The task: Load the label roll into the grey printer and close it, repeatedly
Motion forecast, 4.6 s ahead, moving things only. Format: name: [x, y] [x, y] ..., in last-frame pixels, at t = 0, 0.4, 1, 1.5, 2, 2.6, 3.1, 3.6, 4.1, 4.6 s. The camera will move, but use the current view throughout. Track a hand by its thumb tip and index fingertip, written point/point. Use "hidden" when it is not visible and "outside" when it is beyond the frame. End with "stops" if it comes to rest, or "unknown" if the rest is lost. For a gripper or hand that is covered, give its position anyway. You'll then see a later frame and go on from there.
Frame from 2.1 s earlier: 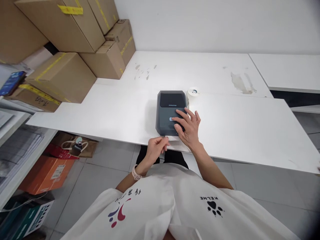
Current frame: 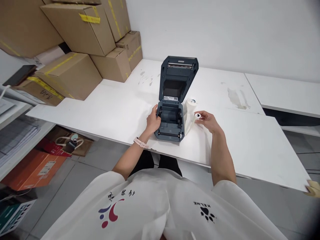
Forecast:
grey label printer with hinged lid: [174, 98] [174, 98] [174, 98] [174, 98] [174, 98] [174, 98] [174, 98] [173, 113] [171, 118] [171, 119]
large white label roll: [191, 105] [191, 105] [169, 109] [167, 114] stops
left hand: [159, 119]/[157, 104] [159, 118]/[157, 104] [158, 119]/[156, 104] [158, 119]/[156, 105] [160, 117]/[160, 108] [160, 117]/[160, 108] [167, 136]/[155, 122] [149, 125]/[148, 119] [162, 127]/[157, 119] [162, 129]/[157, 121]
right hand: [194, 121]/[195, 115] [193, 110]/[198, 97] [173, 117]/[169, 107] [166, 120]/[162, 110] [169, 133]/[162, 129] [163, 136]/[161, 127] [202, 91]/[199, 84] [206, 104]/[187, 105] [178, 127]/[187, 115] [177, 127]/[184, 117]

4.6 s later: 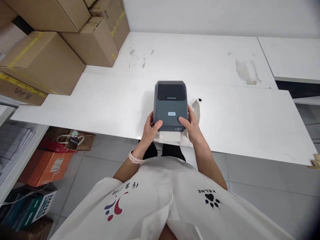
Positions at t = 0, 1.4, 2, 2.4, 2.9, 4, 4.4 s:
grey label printer with hinged lid: [171, 107] [172, 106] [172, 79] stops
small white label roll: [198, 102] [198, 102] [198, 102] [198, 102] hidden [172, 97] [166, 106]
large white label roll: [168, 106] [168, 106] [168, 106] [167, 102] [204, 81] [190, 88] [190, 88]
left hand: [161, 121]/[155, 112] [151, 120]/[153, 110] [157, 107]/[154, 96] [156, 108]/[157, 96] [156, 108]/[156, 96] [156, 108]/[156, 96] [158, 108]/[156, 96]
right hand: [178, 117]/[185, 103] [197, 108]/[190, 99] [179, 69]/[193, 44] [166, 110]/[161, 93] [198, 94]/[198, 71] [173, 103]/[168, 95] [167, 108]/[162, 103]

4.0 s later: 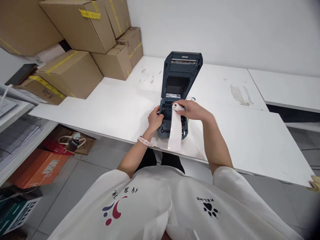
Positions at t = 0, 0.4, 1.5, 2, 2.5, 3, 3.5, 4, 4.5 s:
grey label printer with hinged lid: [177, 95] [177, 95] [177, 95] [177, 95] [176, 107] [174, 116] [175, 116] [175, 116] [178, 110]
small white label roll: [177, 107] [170, 115] [172, 116] stops
left hand: [162, 116]/[162, 105] [163, 116]/[162, 105] [167, 115]/[162, 106] [170, 126]/[160, 114] [153, 125]/[155, 121] [167, 122]/[162, 115] [169, 140]/[167, 151] [156, 132]/[160, 137] [156, 113]/[159, 107]
right hand: [177, 112]/[172, 105] [171, 117]/[167, 112] [169, 134]/[165, 128] [184, 114]/[182, 106] [213, 90]/[192, 88] [181, 125]/[178, 113] [182, 124]/[179, 120] [175, 126]/[173, 123] [190, 116]/[201, 93]

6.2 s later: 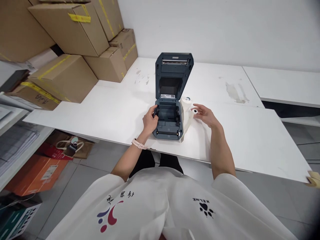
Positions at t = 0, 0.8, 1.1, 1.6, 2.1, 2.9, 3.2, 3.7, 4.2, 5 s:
grey label printer with hinged lid: [170, 95] [170, 95] [170, 95] [170, 95] [170, 95] [168, 116] stops
large white label roll: [186, 103] [184, 96] [167, 112] stops
left hand: [155, 117]/[157, 106] [155, 117]/[154, 104] [156, 117]/[154, 103] [155, 117]/[154, 104] [159, 117]/[153, 109] [148, 125]/[149, 119] [159, 125]/[152, 117] [158, 134]/[151, 128] [164, 143]/[161, 152] [148, 128]/[153, 121]
right hand: [194, 116]/[194, 105] [180, 103]/[180, 93] [164, 120]/[162, 109] [162, 135]/[157, 130] [165, 134]/[159, 128] [182, 119]/[172, 110] [176, 129]/[173, 115] [177, 129]/[172, 120] [173, 129]/[169, 123] [181, 132]/[187, 117]

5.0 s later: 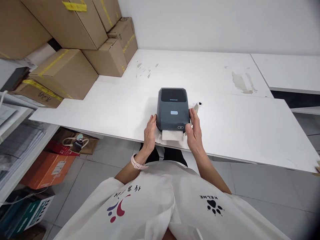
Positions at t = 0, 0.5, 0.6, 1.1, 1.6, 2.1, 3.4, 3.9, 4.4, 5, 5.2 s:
grey label printer with hinged lid: [174, 110] [174, 92] [173, 89] [174, 87] [174, 87] [174, 87] [174, 87] [174, 87] [174, 87] [174, 99] [172, 111]
small white label roll: [199, 105] hidden hidden hidden hidden hidden [168, 109] [170, 110] stops
large white label roll: [171, 106] [171, 106] [171, 106] [171, 106] [174, 100] [198, 90] [194, 94] stops
left hand: [153, 122]/[157, 114] [162, 112]/[159, 101] [161, 112]/[159, 102] [161, 112]/[161, 101] [161, 111]/[162, 101] [161, 112]/[161, 100] [162, 111]/[160, 100] [165, 110]/[160, 100] [168, 115]/[158, 105] [158, 123]/[153, 116] [156, 118]/[157, 114]
right hand: [187, 125]/[192, 108] [195, 64]/[208, 38] [191, 63]/[210, 34] [172, 97]/[171, 93] [175, 111]/[167, 95] [193, 93]/[197, 83] [169, 111]/[166, 105] [168, 126]/[165, 122] [174, 125]/[171, 118] [211, 71]/[188, 74] [179, 115]/[177, 103]

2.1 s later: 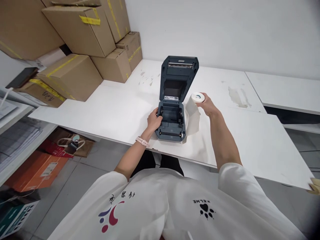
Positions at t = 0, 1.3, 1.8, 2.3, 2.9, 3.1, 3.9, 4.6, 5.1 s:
grey label printer with hinged lid: [174, 97] [174, 97] [174, 97] [174, 97] [174, 107] [171, 118] [171, 118] [171, 118] [174, 103]
left hand: [161, 118]/[162, 108] [162, 118]/[161, 107] [165, 117]/[161, 107] [167, 122]/[158, 112] [158, 129]/[153, 122] [155, 124]/[157, 121] [168, 143]/[167, 152] [150, 127]/[153, 122] [163, 110]/[160, 101]
right hand: [192, 103]/[196, 94] [169, 118]/[166, 113] [167, 133]/[164, 129] [173, 132]/[170, 126] [209, 86]/[188, 86] [178, 123]/[177, 112] [181, 125]/[177, 121] [173, 133]/[175, 124] [199, 80]/[207, 57]

